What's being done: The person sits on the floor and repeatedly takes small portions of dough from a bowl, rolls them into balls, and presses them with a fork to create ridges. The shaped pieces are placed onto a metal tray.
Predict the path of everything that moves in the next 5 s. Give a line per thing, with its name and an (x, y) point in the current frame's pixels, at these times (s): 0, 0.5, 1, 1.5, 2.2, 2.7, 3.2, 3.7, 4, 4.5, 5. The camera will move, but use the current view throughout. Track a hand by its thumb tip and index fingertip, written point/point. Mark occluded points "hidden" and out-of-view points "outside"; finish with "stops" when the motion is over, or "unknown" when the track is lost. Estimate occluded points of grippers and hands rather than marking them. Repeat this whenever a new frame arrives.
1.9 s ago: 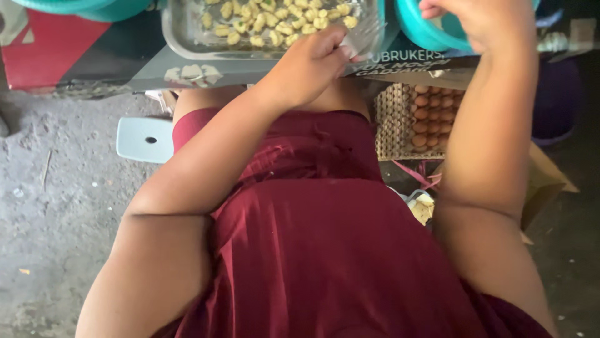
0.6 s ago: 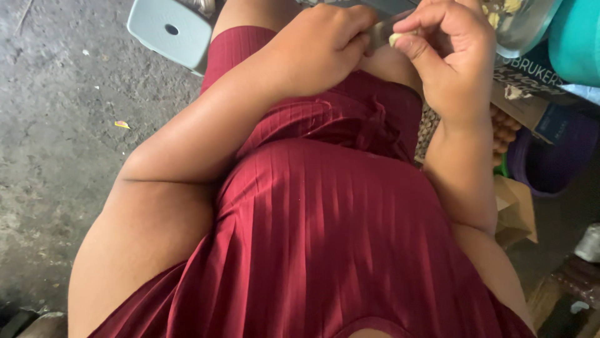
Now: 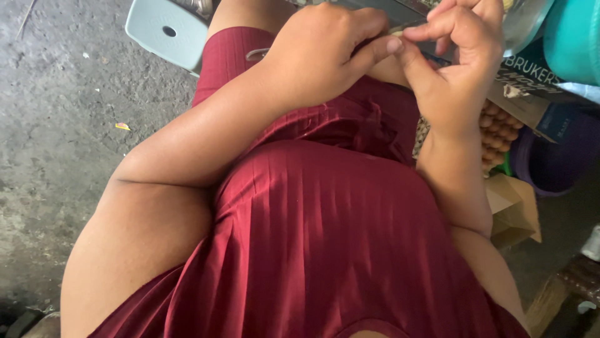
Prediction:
metal fork: (328, 42) (323, 41) (334, 52) (336, 55) (334, 57) (335, 57) (336, 58) (330, 42) (330, 40) (343, 49) (346, 44)
small piece of pale yellow dough: (397, 34) (409, 49) (402, 48) (397, 57) (404, 63) (405, 62) (407, 61) (410, 41) (412, 43) (419, 53) (416, 44)
left hand: (395, 44)/(367, 45) (389, 57)/(363, 56) (392, 42)/(372, 58) (395, 68)/(357, 69) (399, 64)/(373, 73) (400, 49)/(374, 73) (403, 50)/(380, 75) (399, 49)/(364, 53) (401, 53)/(369, 51) (400, 58)/(386, 56) (410, 43)/(367, 57)
right hand: (391, 37)/(415, 37) (399, 56)/(448, 11) (421, 57)/(430, 23) (399, 62)/(415, 51) (406, 63)/(419, 57) (406, 63)/(424, 46) (409, 63)/(418, 47) (412, 45)/(428, 37) (414, 46)/(432, 40) (427, 45)/(438, 38) (437, 43)/(429, 30)

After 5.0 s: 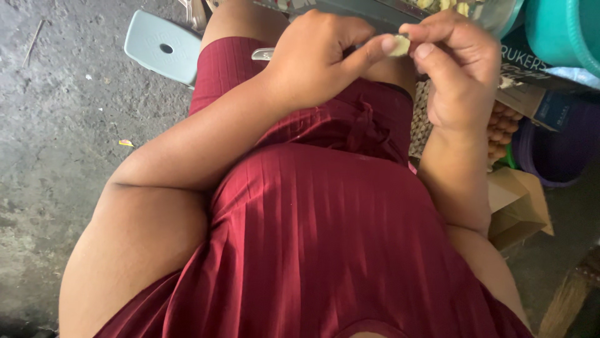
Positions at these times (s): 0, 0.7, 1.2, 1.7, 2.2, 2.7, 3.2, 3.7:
metal fork: (330, 49) (380, 43) (389, 41) (386, 42) (390, 46) (389, 43) (394, 42) (378, 39)
small piece of pale yellow dough: (398, 45) (412, 14) (414, 13) (415, 9) (418, 16) (417, 11) (424, 14) (431, 15)
left hand: (391, 44)/(352, 61) (365, 58)/(377, 46) (375, 59)/(388, 51) (372, 62)/(384, 48) (375, 65)/(386, 53) (376, 53)/(388, 48) (374, 56)/(387, 49) (366, 55)/(363, 42)
right hand: (419, 43)/(410, 32) (378, 40)/(416, 28) (422, 9)/outside (394, 28)/(416, 28) (427, 14)/(447, 14) (400, 27)/(427, 27) (436, 8)/(447, 17) (450, 3)/(441, 6)

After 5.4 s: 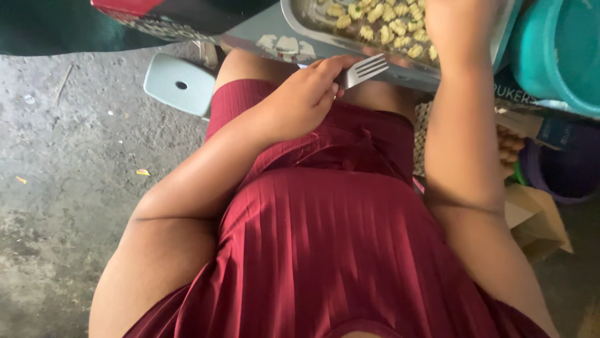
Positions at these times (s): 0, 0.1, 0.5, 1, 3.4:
metal fork: (349, 78) (353, 77) (411, 79) (529, 51) (521, 52)
left hand: (331, 91)/(358, 57) (335, 88)/(364, 55) (397, 82)/(390, 78) (518, 57)/(510, 51) (509, 58)/(489, 59)

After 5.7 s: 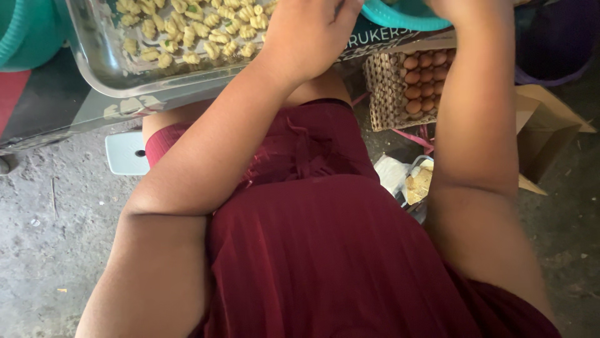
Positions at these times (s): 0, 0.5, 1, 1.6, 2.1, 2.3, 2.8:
metal fork: hidden hidden (341, 20) (269, 86) (262, 89) (259, 89) (248, 83)
small piece of pale yellow dough: hidden hidden hidden (338, 46) (309, 61) (297, 71) (271, 77)
left hand: outside/(351, 2) outside (329, 35)/(326, 53) (265, 96)/(268, 96) (257, 103)/(265, 102) (251, 101)/(261, 106) (238, 91)/(247, 90)

